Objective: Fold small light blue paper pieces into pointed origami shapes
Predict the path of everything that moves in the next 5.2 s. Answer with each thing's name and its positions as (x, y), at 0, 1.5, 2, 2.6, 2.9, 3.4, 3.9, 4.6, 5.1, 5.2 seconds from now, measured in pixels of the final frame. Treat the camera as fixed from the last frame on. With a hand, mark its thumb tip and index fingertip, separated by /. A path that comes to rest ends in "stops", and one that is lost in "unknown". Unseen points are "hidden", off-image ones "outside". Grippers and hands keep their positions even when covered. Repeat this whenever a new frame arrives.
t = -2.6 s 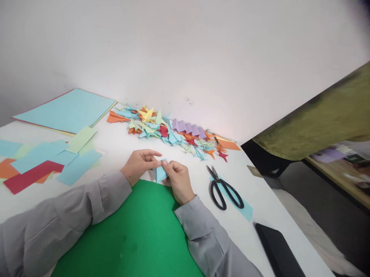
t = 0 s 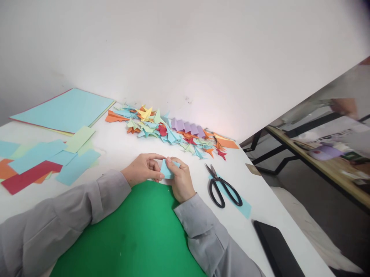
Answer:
small folded light blue paper: (168, 168) (166, 158) (165, 161) (165, 159) (167, 167) (167, 171) (165, 157) (162, 160) (158, 159) (156, 157)
left hand: (166, 178)/(168, 161) (164, 167)/(159, 153) (166, 171)/(163, 154) (167, 170)/(164, 157) (166, 179)/(169, 162) (164, 180)/(169, 163) (164, 162)/(159, 158) (165, 158)/(159, 163) (160, 154)/(156, 155) (158, 153)/(155, 154)
right hand: (167, 158)/(169, 169) (162, 161)/(163, 169) (172, 155)/(165, 167) (166, 159)/(163, 169) (163, 162)/(166, 169) (166, 159)/(170, 170) (166, 158)/(167, 168) (165, 158)/(165, 169) (166, 157)/(165, 165) (167, 157)/(167, 161)

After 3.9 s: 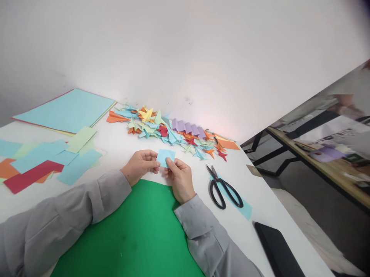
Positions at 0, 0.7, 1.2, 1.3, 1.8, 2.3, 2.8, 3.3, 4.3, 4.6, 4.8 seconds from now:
small folded light blue paper: (165, 158) (162, 160) (159, 160) (157, 157) (161, 158) (158, 161) (160, 166) (159, 167) (164, 165) (165, 164) (165, 162)
left hand: (165, 163)/(160, 159) (165, 159)/(159, 163) (161, 155)/(157, 156) (159, 154)/(155, 154) (162, 167)/(169, 165) (160, 159)/(161, 155) (163, 162)/(164, 158) (160, 161)/(162, 158) (162, 170)/(167, 163) (164, 167)/(166, 162) (165, 163)/(164, 161)
right hand: (167, 159)/(167, 169) (166, 159)/(165, 169) (166, 158)/(165, 165) (168, 158)/(168, 162) (165, 158)/(166, 159) (166, 158)/(163, 162) (163, 160)/(165, 161) (164, 163)/(165, 161) (169, 161)/(169, 159) (168, 161)/(169, 158) (168, 161)/(169, 153)

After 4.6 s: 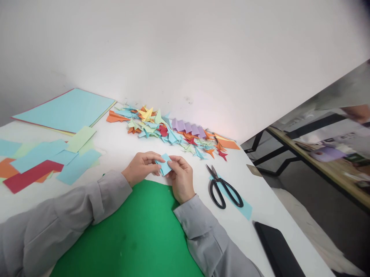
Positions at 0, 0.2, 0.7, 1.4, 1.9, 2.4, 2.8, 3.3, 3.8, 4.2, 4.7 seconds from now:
left hand: (164, 167)/(166, 163) (165, 163)/(164, 161) (162, 154)/(162, 159) (164, 169)/(161, 158) (161, 161)/(159, 158) (161, 164)/(162, 159) (160, 161)/(159, 158) (161, 161)/(160, 159) (163, 162)/(162, 164) (163, 160)/(161, 166) (161, 156)/(162, 161)
right hand: (168, 161)/(169, 158) (168, 161)/(169, 153) (163, 163)/(163, 157) (165, 165)/(163, 158) (163, 164)/(160, 159) (163, 165)/(162, 159) (162, 164)/(162, 161) (165, 164)/(163, 162) (163, 163)/(161, 163) (161, 164)/(161, 163) (165, 161)/(165, 162)

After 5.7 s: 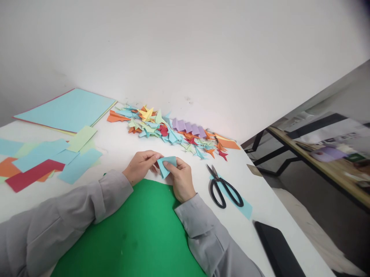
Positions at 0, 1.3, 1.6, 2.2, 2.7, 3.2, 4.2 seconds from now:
left hand: (162, 155)/(165, 159) (165, 158)/(165, 160) (166, 161)/(164, 161) (165, 159)/(162, 161) (162, 163)/(162, 160) stops

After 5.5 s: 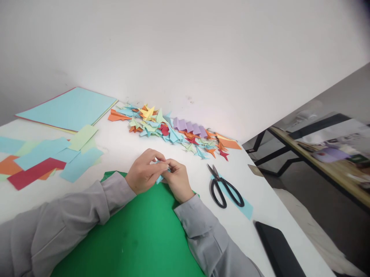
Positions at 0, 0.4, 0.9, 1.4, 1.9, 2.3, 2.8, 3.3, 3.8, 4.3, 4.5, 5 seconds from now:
small folded light blue paper: (161, 174) (163, 173) (162, 174) (161, 176) (166, 168) (164, 168) (167, 169) (166, 171) (164, 171) (165, 168) (164, 165) (162, 161)
left hand: (163, 168)/(169, 169) (164, 169)/(167, 172) (161, 164)/(168, 165) (164, 167)/(170, 168) (160, 162)/(164, 159) (160, 162)/(165, 161) (163, 162)/(163, 164) (161, 163)/(163, 166) (161, 159)/(165, 160) (162, 162)/(163, 159) (163, 162)/(163, 160) (164, 160)/(159, 159)
right hand: (158, 169)/(159, 167) (159, 171)/(156, 166) (158, 168)/(157, 165) (158, 168)/(157, 167) (162, 163)/(164, 161) (162, 164)/(165, 162) (163, 164)/(164, 163) (160, 165)/(161, 164) (159, 166)/(159, 165) (162, 164)/(163, 159) (162, 165)/(162, 162) (170, 160)/(166, 158)

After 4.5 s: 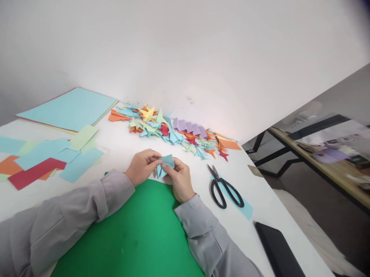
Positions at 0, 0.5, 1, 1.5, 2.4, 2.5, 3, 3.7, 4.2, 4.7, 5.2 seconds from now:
left hand: (163, 161)/(163, 159) (164, 159)/(159, 159) (163, 159)/(157, 160) (162, 158)/(158, 160) (163, 161)/(156, 163) (163, 161)/(156, 163) (164, 161)/(159, 160) (163, 163)/(161, 163) (163, 164)/(163, 160) stops
right hand: (162, 164)/(161, 161) (169, 160)/(165, 158) (167, 160)/(164, 158) (167, 160)/(164, 159) (165, 160)/(162, 160) (165, 161)/(161, 160) (165, 161)/(162, 160) (162, 162)/(164, 159) stops

